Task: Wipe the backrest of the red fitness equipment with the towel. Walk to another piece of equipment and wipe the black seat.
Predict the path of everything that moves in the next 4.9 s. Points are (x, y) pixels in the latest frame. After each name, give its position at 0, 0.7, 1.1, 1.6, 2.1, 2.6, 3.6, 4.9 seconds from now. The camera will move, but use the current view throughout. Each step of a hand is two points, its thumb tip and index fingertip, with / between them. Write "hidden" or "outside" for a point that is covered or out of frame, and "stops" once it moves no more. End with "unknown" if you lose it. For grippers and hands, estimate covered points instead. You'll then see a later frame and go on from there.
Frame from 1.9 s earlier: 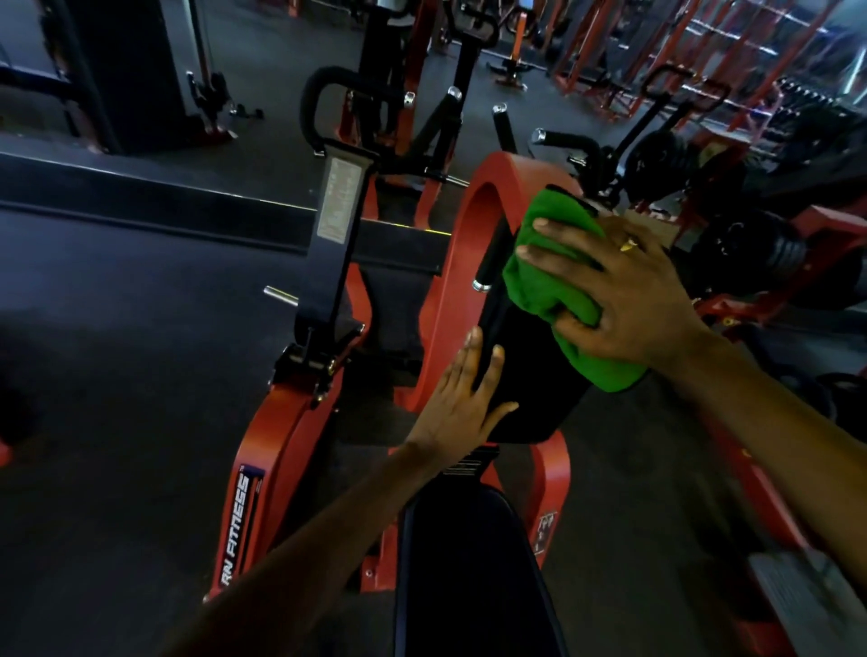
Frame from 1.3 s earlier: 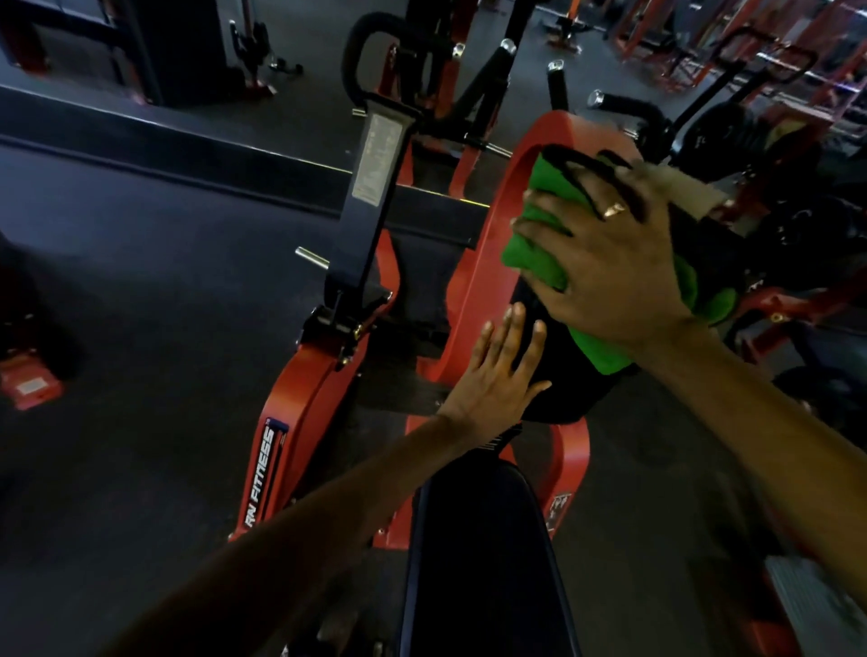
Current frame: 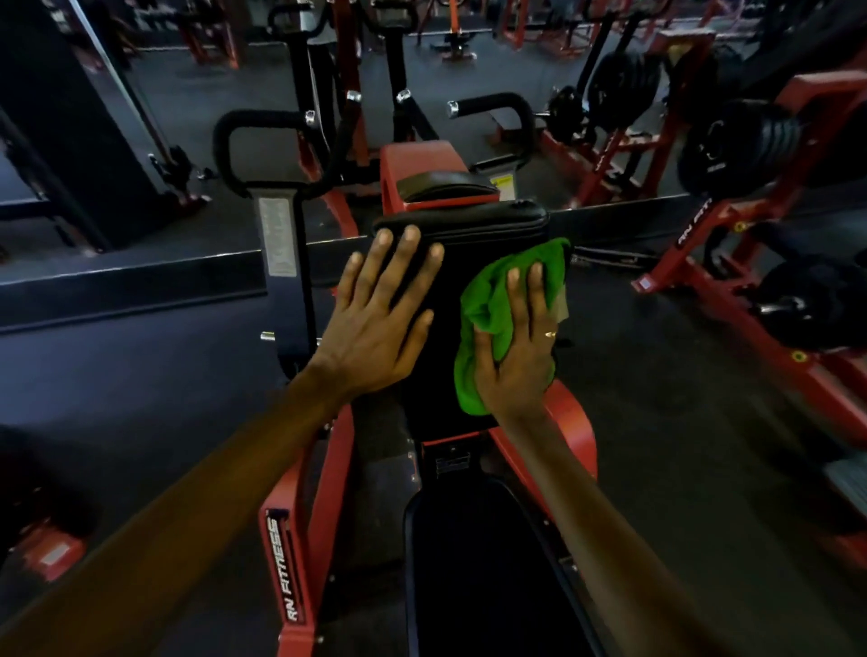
green towel: (504, 318) (494, 369) (502, 368) (500, 394) (506, 382) (461, 453) outside hidden
left hand: (426, 305)/(430, 242) (444, 292)/(467, 241) (444, 292)/(468, 242) (474, 321)/(506, 276) (478, 320)/(512, 275) (481, 322)/(518, 277) (802, 380)/(798, 401) outside
right hand: (490, 313)/(522, 267) (476, 373)/(512, 335) (510, 348)/(540, 324) (515, 379)/(537, 361) (516, 371)/(540, 352) (439, 470)/(466, 428) outside unknown

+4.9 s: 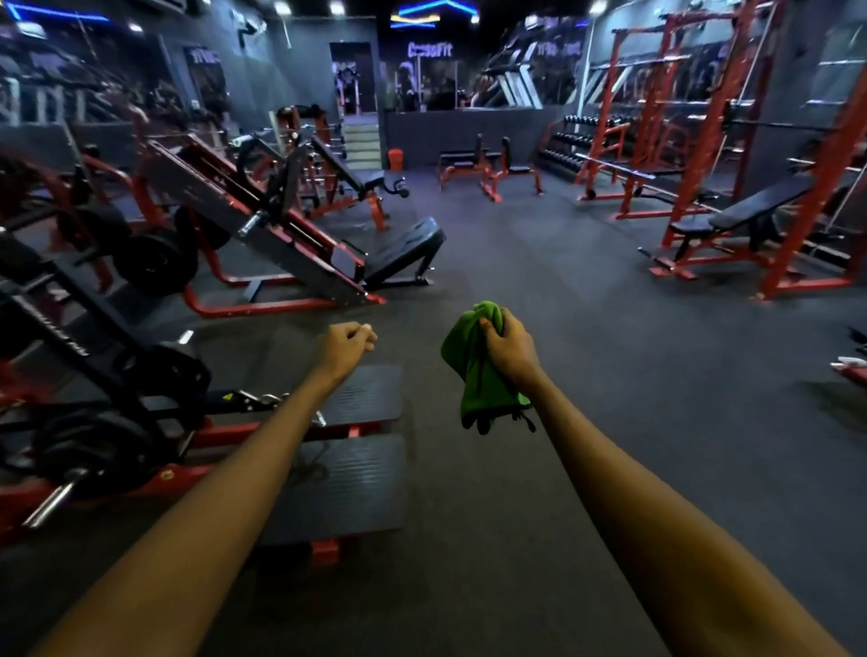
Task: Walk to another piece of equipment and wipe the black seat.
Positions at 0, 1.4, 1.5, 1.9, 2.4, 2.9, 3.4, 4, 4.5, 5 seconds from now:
green towel: (482, 366) (504, 210) (501, 205) (492, 191) (469, 182) (457, 176) (448, 176) (434, 176) (418, 180) (406, 188)
left hand: (370, 330)/(379, 342) (455, 196)/(458, 200) (456, 193)/(458, 198) (455, 183)/(455, 190) (438, 173)/(437, 180) (430, 174)/(431, 176) (428, 171)/(428, 174) (418, 176)/(419, 178) (409, 182)/(410, 182) (403, 189)/(403, 192)
right hand: (487, 317)/(484, 311) (504, 190)/(503, 191) (501, 187)/(500, 188) (491, 177)/(490, 178) (468, 169)/(467, 169) (457, 166)/(456, 167) (447, 166)/(446, 167) (431, 169)/(429, 170) (414, 175)/(411, 176) (401, 184)/(398, 186)

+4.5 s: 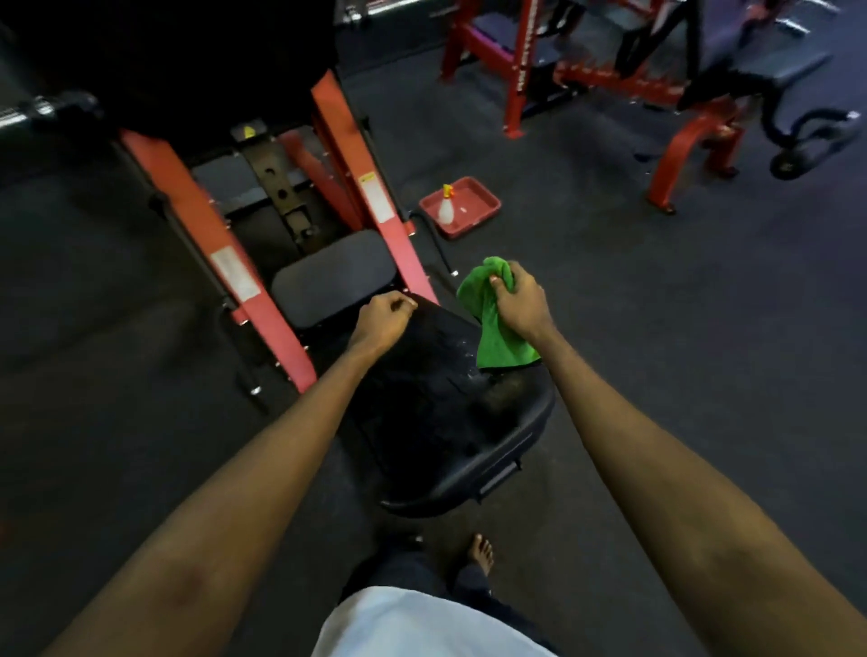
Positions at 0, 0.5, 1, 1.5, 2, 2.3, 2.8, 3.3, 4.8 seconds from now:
green towel: (494, 314) (426, 299) (415, 370) (437, 440) (408, 448) (396, 447) (370, 443) (379, 447) (421, 449)
left hand: (408, 308)/(418, 312) (351, 318)/(356, 319) (375, 445)/(377, 453) (400, 490)/(380, 491) (397, 490)/(375, 494) (394, 488)/(375, 495) (393, 481)/(375, 490) (377, 488)/(366, 493) (379, 487)/(366, 491)
right hand: (495, 282)/(492, 269) (409, 276)/(402, 269) (394, 364)/(378, 358) (424, 457)/(409, 455) (393, 465)/(374, 458) (383, 466)/(368, 454) (355, 460)/(345, 447) (366, 463)/(352, 450) (409, 468)/(395, 454)

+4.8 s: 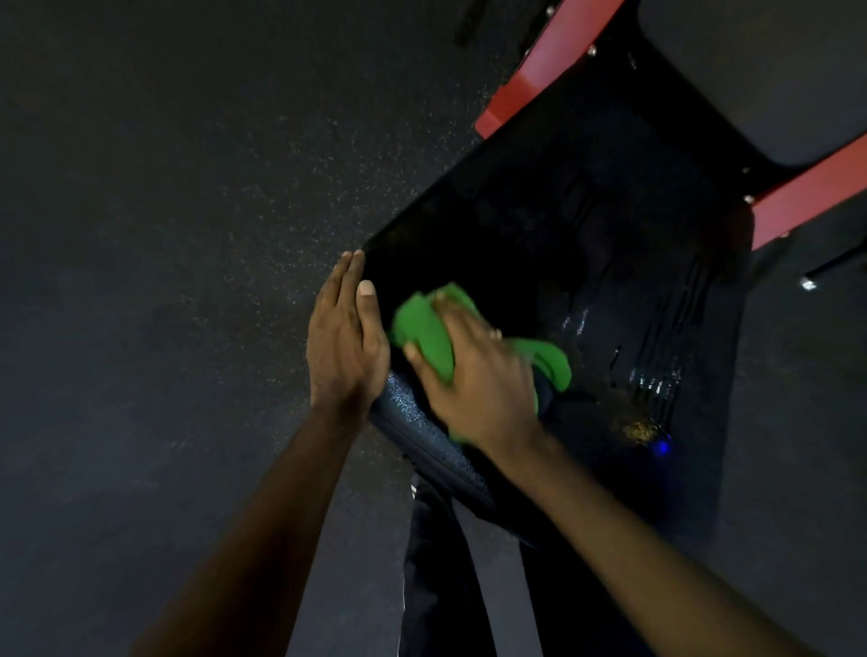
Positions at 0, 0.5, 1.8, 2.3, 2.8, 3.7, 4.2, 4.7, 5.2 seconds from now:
green towel: (461, 355) (480, 254) (478, 265) (496, 273) (507, 203) (523, 147) (529, 199) (522, 279) (537, 389)
left hand: (359, 286)/(352, 257) (375, 293)/(360, 254) (403, 289)/(373, 243) (432, 257)/(415, 213) (444, 248)/(420, 200) (444, 251)/(419, 203) stops
right hand: (413, 341)/(438, 296) (439, 260)/(466, 232) (447, 237)/(467, 210) (469, 250)/(493, 220) (463, 226)/(470, 177) (500, 132)/(506, 107) (512, 189)/(515, 154) (504, 271)/(505, 227) (504, 410)/(497, 350)

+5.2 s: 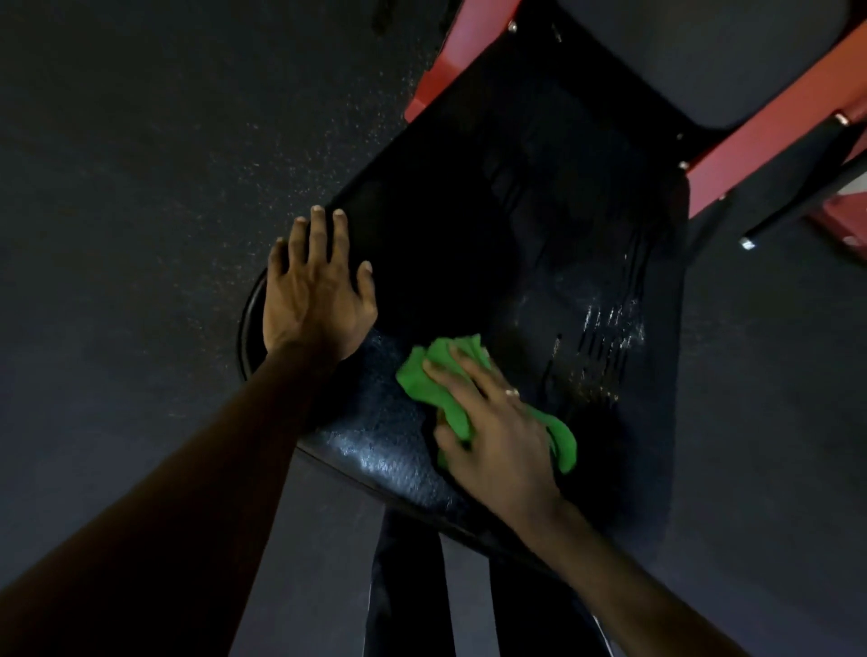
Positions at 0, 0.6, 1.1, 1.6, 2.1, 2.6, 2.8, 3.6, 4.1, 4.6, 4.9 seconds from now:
green towel: (469, 398) (492, 474) (510, 313) (549, 391) (569, 414) (574, 484) (600, 403) (632, 494) (608, 458) (632, 394) (588, 443)
left hand: (362, 265)/(328, 215) (396, 329)/(376, 277) (394, 329)/(374, 274) (396, 327)/(376, 270) (464, 388)/(443, 344) (469, 391)/(448, 342) (471, 391)/(450, 341) (471, 390)/(451, 338) (470, 391)/(450, 339) (494, 383)/(452, 337) (494, 379)/(453, 334)
right hand: (438, 424)/(424, 361) (454, 481)/(453, 431) (475, 311)/(476, 275) (523, 379)/(529, 336) (549, 397)/(549, 356) (550, 489)/(545, 444) (583, 384)/(589, 347) (602, 476)/(607, 439) (571, 457)/(576, 419) (616, 375)/(622, 342) (564, 442)/(548, 395)

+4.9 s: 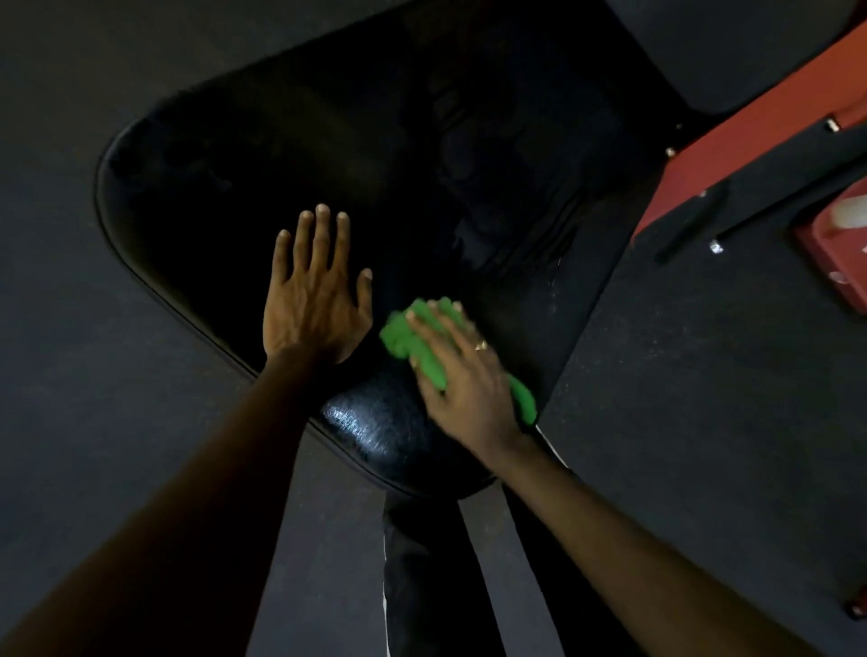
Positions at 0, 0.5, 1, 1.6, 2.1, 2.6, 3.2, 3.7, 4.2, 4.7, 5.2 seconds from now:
green towel: (444, 355) (434, 293) (432, 214) (358, 195) (279, 120) (246, 94) (188, 71) (297, 72) (346, 110) (364, 105) (387, 108)
left hand: (364, 269)/(333, 215) (362, 269)/(330, 212) (357, 261)/(326, 212) (279, 190)/(232, 133) (280, 186)/(229, 131) (279, 188)/(230, 132) (279, 186)/(235, 137) (278, 185)/(230, 127) (278, 185)/(229, 129) (283, 148)/(250, 112) (299, 110)/(263, 62)
right hand: (422, 349)/(415, 298) (405, 301)/(399, 254) (401, 224)/(399, 176) (331, 189)/(324, 148) (246, 130)/(229, 94) (231, 104)/(200, 73) (169, 85)/(143, 64) (289, 88)/(264, 52) (339, 21)/(350, 5) (310, 126)/(321, 86) (361, 96)/(377, 46)

